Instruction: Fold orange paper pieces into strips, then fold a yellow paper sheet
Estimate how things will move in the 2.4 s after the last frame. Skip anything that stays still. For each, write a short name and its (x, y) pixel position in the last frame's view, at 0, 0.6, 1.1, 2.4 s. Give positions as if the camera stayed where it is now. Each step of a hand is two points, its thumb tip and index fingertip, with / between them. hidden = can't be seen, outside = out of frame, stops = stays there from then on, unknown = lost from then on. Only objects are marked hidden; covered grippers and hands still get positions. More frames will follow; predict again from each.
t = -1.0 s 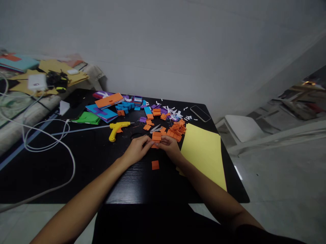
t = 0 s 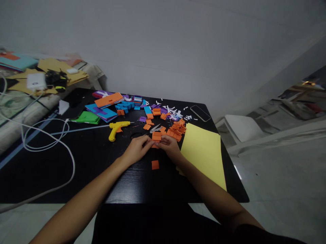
folded orange paper strip: (156, 137) (156, 136) (156, 136) (148, 134)
left hand: (154, 141)/(150, 147) (154, 142)/(150, 146) (153, 141)/(151, 146) (147, 132)/(144, 139)

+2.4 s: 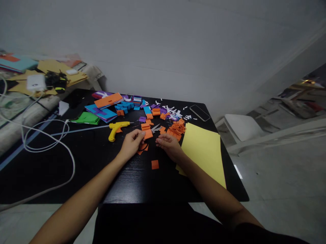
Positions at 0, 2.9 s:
folded orange paper strip: (148, 134) (152, 143)
left hand: (147, 132)/(144, 139) (122, 143)/(141, 123)
right hand: (158, 140)/(159, 138) (152, 145)/(153, 138)

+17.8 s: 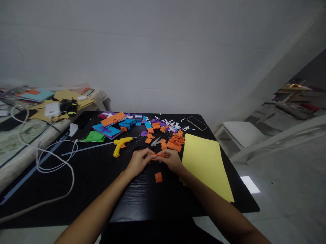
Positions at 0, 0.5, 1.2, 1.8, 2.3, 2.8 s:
left hand: (156, 155)/(155, 158) (156, 154)/(156, 153) (155, 155)/(143, 162) (158, 160)/(148, 166) stops
right hand: (156, 158)/(157, 156) (157, 155)/(157, 152) (177, 143)/(175, 142) (198, 144)/(208, 141) stops

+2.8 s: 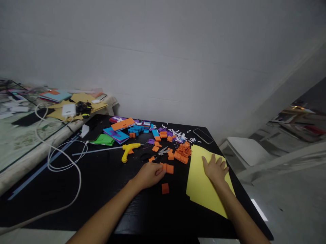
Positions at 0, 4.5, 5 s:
yellow paper sheet: (208, 176) hidden (159, 172)

